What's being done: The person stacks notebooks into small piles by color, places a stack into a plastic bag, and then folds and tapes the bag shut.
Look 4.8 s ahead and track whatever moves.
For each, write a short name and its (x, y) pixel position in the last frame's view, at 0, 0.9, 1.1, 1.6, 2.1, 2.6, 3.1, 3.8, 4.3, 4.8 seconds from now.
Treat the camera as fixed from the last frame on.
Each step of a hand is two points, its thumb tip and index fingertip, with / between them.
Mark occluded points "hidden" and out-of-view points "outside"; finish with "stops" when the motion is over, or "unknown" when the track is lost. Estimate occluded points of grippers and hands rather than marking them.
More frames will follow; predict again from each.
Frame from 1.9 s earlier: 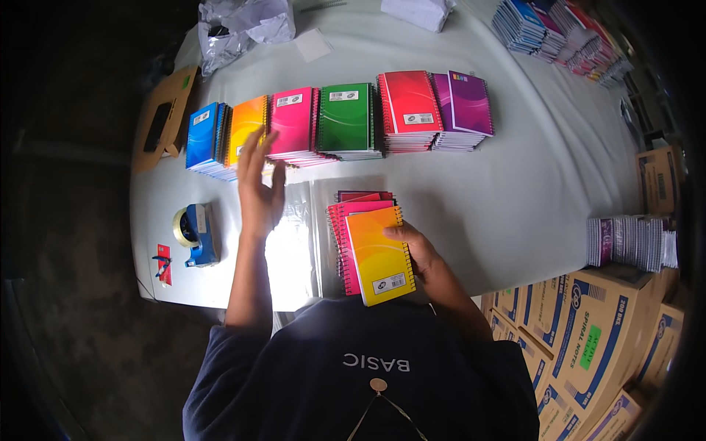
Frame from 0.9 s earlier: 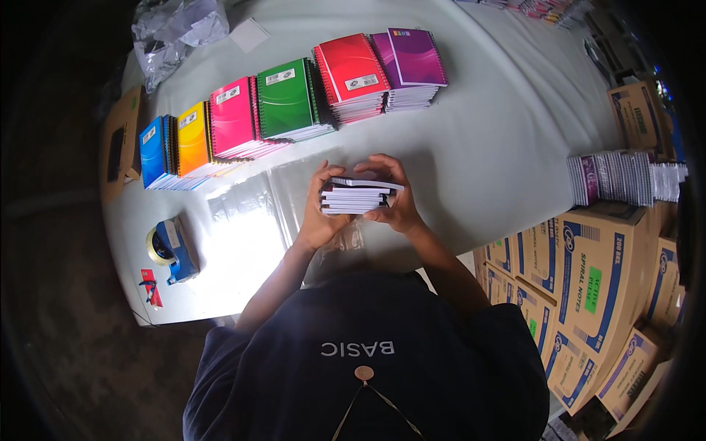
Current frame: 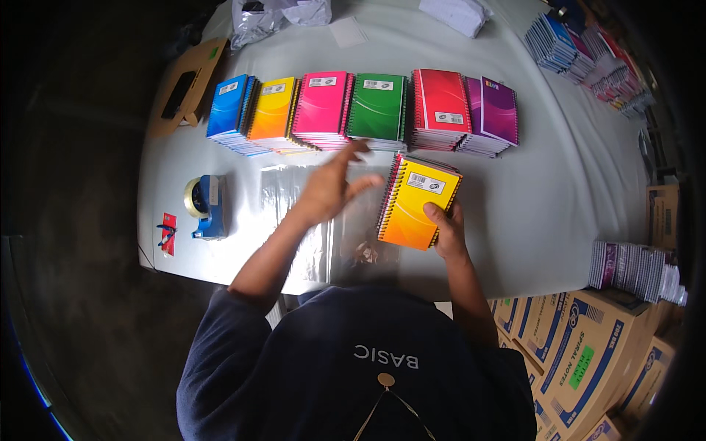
stack of assorted spiral notebooks: (419, 203) (391, 212) (390, 201) (339, 234) (346, 229) (326, 253) (311, 257) (327, 234) (323, 216) (319, 221)
yellow spiral notebook: (419, 204) (397, 216) (381, 185) hidden hidden hidden hidden hidden hidden hidden
blue spiral notebook: (227, 106) (381, 134) (403, 198) (373, 223) (349, 243) (330, 258) (314, 261) hidden hidden hidden
blue spiral notebook: hidden (233, 109) (233, 109) (233, 109) (233, 109) (233, 109) (273, 219) (308, 217) (323, 216) (320, 220)
left hand: (379, 183)/(361, 142) (349, 154)/(354, 120) (409, 264)/(414, 225) (323, 252)/(322, 201) (336, 249)/(332, 210) (305, 238)/(307, 191) (243, 207)/(240, 200) (330, 256)/(321, 219) (320, 237)/(318, 233) (294, 206)/(292, 185)
right hand: (427, 207)/(423, 186) (414, 204)/(400, 191) (416, 210)/(399, 193) (335, 261)/(356, 208) (341, 245)/(353, 214) (322, 260)/(337, 229) (353, 218)/(314, 216) (317, 258)/(337, 219) (322, 225)/(352, 226) (335, 210)/(355, 187)

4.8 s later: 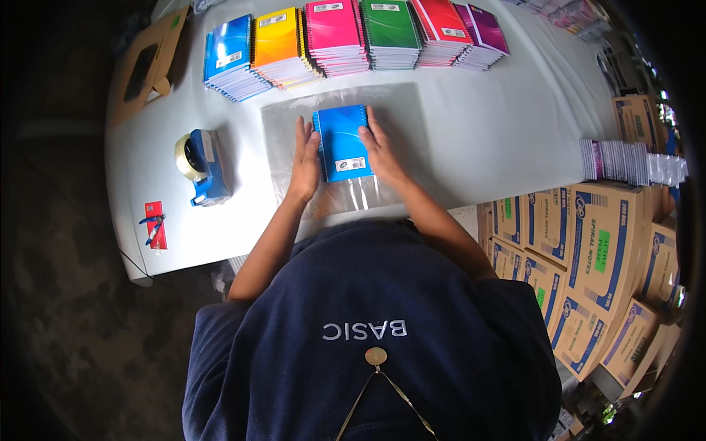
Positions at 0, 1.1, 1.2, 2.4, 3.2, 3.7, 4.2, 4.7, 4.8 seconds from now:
clear plastic wrapping bag: (345, 149) (345, 149) (345, 149) (328, 152) (344, 153) (352, 154) (345, 152) stops
left hand: (315, 132)/(300, 118) (292, 161)/(266, 152) (292, 160)/(266, 151) (295, 177)/(301, 188) (283, 181)/(290, 188) (304, 156)/(299, 165) (347, 155)/(341, 153) (347, 162)/(337, 120) (342, 159)/(334, 118)
right hand: (359, 128)/(369, 107) (414, 150)/(423, 132) (413, 149)/(423, 132) (339, 193)/(324, 208) (403, 174)/(401, 171) (404, 146)/(408, 146) (356, 150)/(360, 155) (343, 156)/(347, 160) (342, 157)/(346, 158)

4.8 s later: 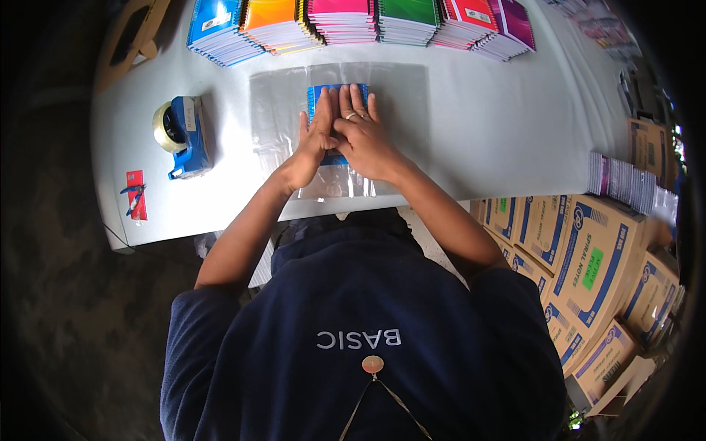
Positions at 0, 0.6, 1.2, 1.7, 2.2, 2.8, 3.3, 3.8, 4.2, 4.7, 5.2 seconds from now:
stack of assorted spiral notebooks: (336, 123) (336, 123) (336, 123) (336, 123) (336, 123) (333, 110) stops
clear plastic wrapping bag: (336, 130) (342, 130) (340, 129) (339, 132) (336, 133) (334, 111) (335, 107) (335, 105) (332, 108) stops
left hand: (334, 137)/(330, 90) (346, 202)/(354, 183) (171, 154)/(176, 154) (187, 196)/(193, 197) (342, 126)/(309, 128) (321, 108)/(301, 80) (357, 134)/(337, 96) (341, 82)/(320, 50) (331, 138)/(338, 127) (178, 155)/(188, 159) (149, 159)/(165, 154)
right hand: (334, 134)/(339, 134) (339, 146)/(345, 150) (342, 149)/(332, 98) (342, 151)/(331, 85) (339, 153)/(328, 88) (341, 117)/(366, 72) (351, 92)/(368, 67) (343, 128)/(330, 105) (347, 124)/(355, 96) stops

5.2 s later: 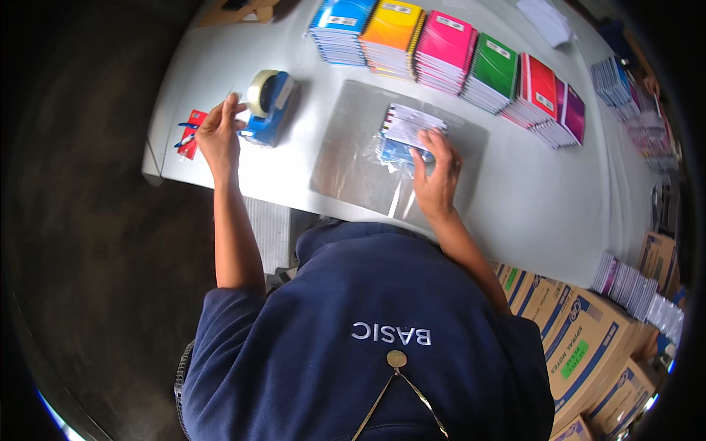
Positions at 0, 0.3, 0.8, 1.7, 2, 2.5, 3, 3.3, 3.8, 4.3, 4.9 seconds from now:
left hand: (233, 104)/(247, 108) (409, 147)/(401, 168) (407, 199)/(403, 203) (340, 115)/(356, 66) (395, 144)/(379, 99) (414, 166)/(409, 125) (406, 110)/(407, 87) (423, 108)/(421, 100) (397, 139)/(416, 129) (238, 113)/(243, 115) (216, 126)/(218, 129)
right hand: (414, 150)/(431, 133) (411, 156)/(420, 134) (387, 147)/(402, 93) (455, 173)/(479, 108) (405, 141)/(441, 112) (418, 130)/(445, 114) (392, 158)/(398, 133) (395, 155)/(399, 132) (410, 146)/(437, 126) (401, 150)/(412, 136) (405, 151)/(416, 140)

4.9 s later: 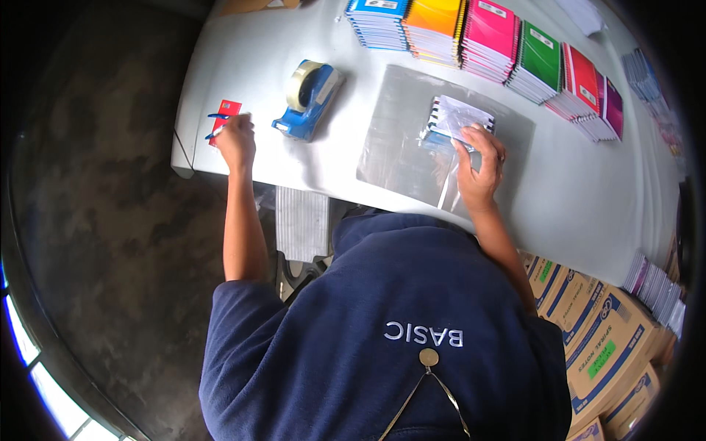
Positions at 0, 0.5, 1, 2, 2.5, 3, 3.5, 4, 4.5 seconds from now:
stack of assorted spiral notebooks: (459, 125) (452, 130) (447, 115) (643, 276) stops
clear plastic wrapping bag: (459, 125) (452, 130) (447, 115) (643, 276) stops
bunch of spiral notebooks with purple base: (613, 108) (613, 108) (613, 108) (613, 108) (617, 107) (623, 154) (620, 177) (595, 165) (594, 161)
purple spiral notebook: hidden hidden hidden hidden hidden (625, 108) (634, 121) (595, 165) (583, 145)
red spiral notebook: (581, 78) (581, 78) (581, 78) (581, 78) (581, 78) (581, 78) (580, 74) (579, 71) (592, 164)
left hand: (253, 115)/(256, 119) (450, 146)/(438, 170) (404, 125)/(398, 109) (504, 152)/(498, 145) (600, 126)/(613, 115) (620, 155)/(624, 133) (623, 96)/(621, 87) (584, 104)/(592, 87) (580, 128)/(592, 103)
right hand: (454, 142)/(467, 132) (454, 149)/(455, 122) (431, 128)/(447, 82) (636, 277)/(647, 275) (636, 222)/(652, 218) (620, 162)/(627, 150) (629, 180)/(619, 165) (600, 174)/(591, 156) (600, 168)/(589, 151)

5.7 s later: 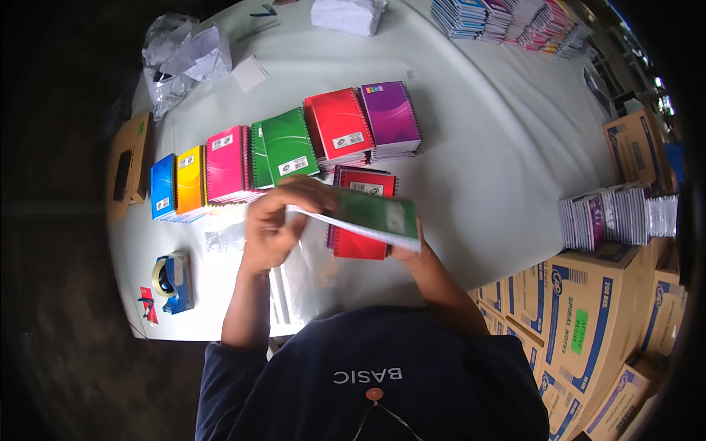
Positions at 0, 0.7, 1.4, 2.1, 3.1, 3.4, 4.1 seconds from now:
bunch of spiral notebooks with purple base: (363, 212) (372, 208) (366, 218) (365, 244) (373, 228) (379, 220) (358, 204)
green spiral notebook: (362, 215) (374, 210) (383, 248) hidden hidden hidden hidden
green spiral notebook: (287, 146) (280, 142) (360, 218) (337, 257) hidden hidden hidden
pink spiral notebook: (227, 163) (227, 163) (226, 166) (370, 248) hidden hidden hidden
yellow spiral notebook: (191, 180) (191, 180) (191, 180) (189, 176) (324, 218) (376, 234) (361, 209)
blue spiral notebook: (163, 186) (163, 186) (163, 186) (163, 186) (163, 186) (163, 186) (313, 190)
left hand: (305, 215)/(320, 205) (288, 173)/(287, 156) (222, 195)/(219, 181) (193, 211)/(189, 194) (376, 250)/(355, 206) (376, 244)/(364, 208) (304, 231)/(296, 202)
right hand: (387, 205)/(363, 196) (391, 201)/(372, 193) (376, 223)/(367, 198) (390, 224)/(361, 225) (366, 257)/(386, 205) (380, 238)/(376, 205) (376, 215)/(369, 196)

